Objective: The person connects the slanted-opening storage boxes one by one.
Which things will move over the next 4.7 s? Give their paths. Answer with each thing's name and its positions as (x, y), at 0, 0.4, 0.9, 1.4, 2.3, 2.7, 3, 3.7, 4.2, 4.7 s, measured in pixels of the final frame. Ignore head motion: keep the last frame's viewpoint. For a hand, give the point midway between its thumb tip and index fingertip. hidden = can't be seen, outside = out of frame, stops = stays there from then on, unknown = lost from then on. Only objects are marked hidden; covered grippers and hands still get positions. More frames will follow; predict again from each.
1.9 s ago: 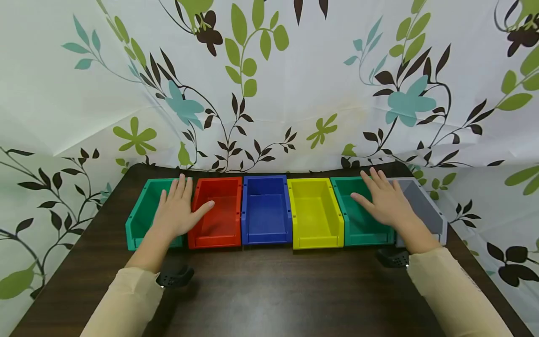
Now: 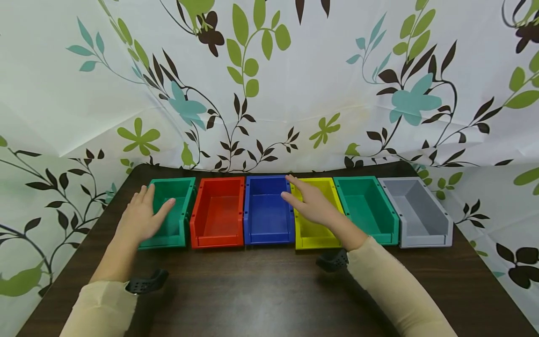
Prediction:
green storage box: (166, 213) (166, 213) (163, 214) (162, 213) (150, 214) (149, 215) (148, 215) stops
red storage box: (219, 213) (219, 213) (219, 213) (212, 212) (203, 214) (205, 209) (208, 204) stops
left hand: (155, 192) (145, 194) (137, 197) (134, 198) (123, 201) (123, 200) (123, 200) (123, 206) stops
right hand: (282, 185) (265, 177) (247, 177) (235, 180) (220, 202) (224, 198) (227, 196) stops

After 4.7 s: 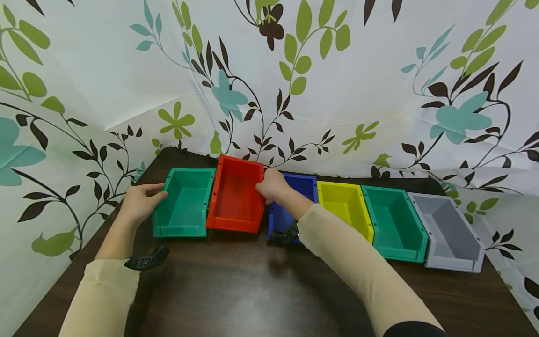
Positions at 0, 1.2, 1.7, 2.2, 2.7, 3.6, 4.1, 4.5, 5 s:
right hand: (255, 188) (258, 178) (248, 174) (215, 190) (207, 200) (207, 204) unknown

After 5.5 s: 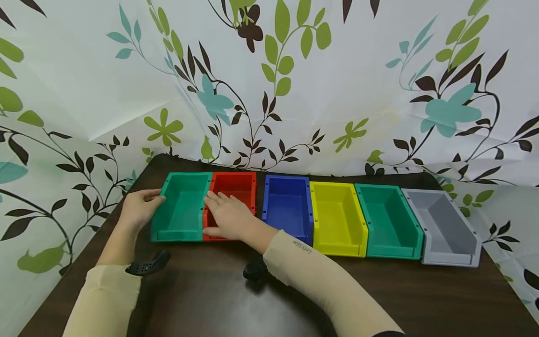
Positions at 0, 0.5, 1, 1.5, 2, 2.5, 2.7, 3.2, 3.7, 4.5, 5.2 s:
green storage box: (182, 207) (182, 203) (185, 203) (183, 202) (183, 202) (179, 203) (179, 203) (180, 202) (179, 202) (172, 202) (169, 202)
blue storage box: (287, 209) (287, 209) (287, 209) (287, 209) (287, 209) (287, 209) (287, 209) (287, 209) (286, 210) (275, 209) (274, 211)
left hand: (155, 193) (156, 188) (162, 185) (183, 183) (204, 185) (203, 190) (202, 191) (202, 193) (200, 192) (193, 192) (193, 192)
right hand: (198, 216) (197, 212) (199, 213) (214, 211) (232, 209) (256, 208) (268, 209) (279, 207) (279, 208) (271, 208) (290, 199)

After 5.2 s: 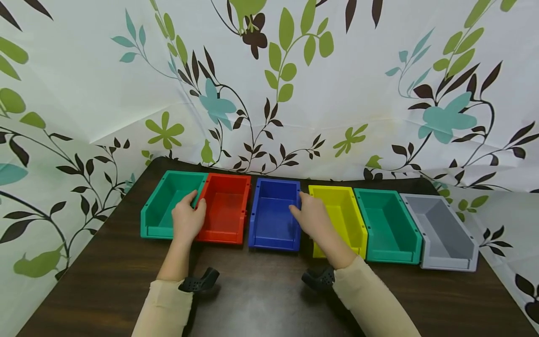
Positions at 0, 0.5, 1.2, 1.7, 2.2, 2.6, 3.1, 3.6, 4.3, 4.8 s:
blue storage box: (275, 214) (276, 213) (276, 204) (276, 203) (274, 203) (273, 201) (271, 200) (271, 200) (273, 197) (275, 198)
right hand: (291, 203) (295, 201) (297, 194) (297, 194) (296, 193) (294, 189) (292, 185) (291, 185) (268, 186) (245, 204)

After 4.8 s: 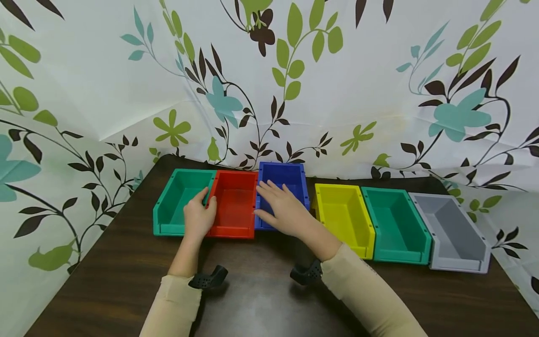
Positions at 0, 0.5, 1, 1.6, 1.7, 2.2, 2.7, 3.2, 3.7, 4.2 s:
left hand: (205, 192) (206, 192) (205, 192) (205, 191) (205, 191) (206, 192) (205, 192) (205, 192) (206, 192) (224, 189)

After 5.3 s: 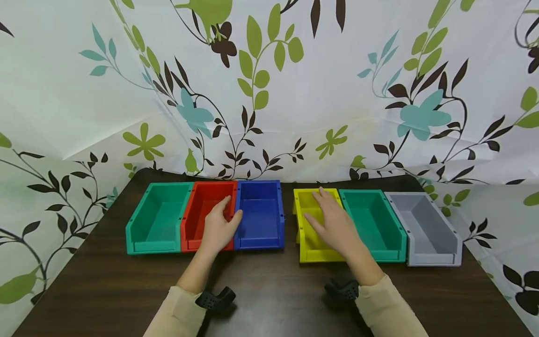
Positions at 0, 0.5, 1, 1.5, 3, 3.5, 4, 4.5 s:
yellow storage box: (320, 225) (318, 225) (307, 225) (305, 217) (301, 206) (299, 205) (300, 206) hidden
right hand: (309, 205) (319, 203) (325, 209) (326, 202) (319, 189) (290, 197) (272, 210) unknown

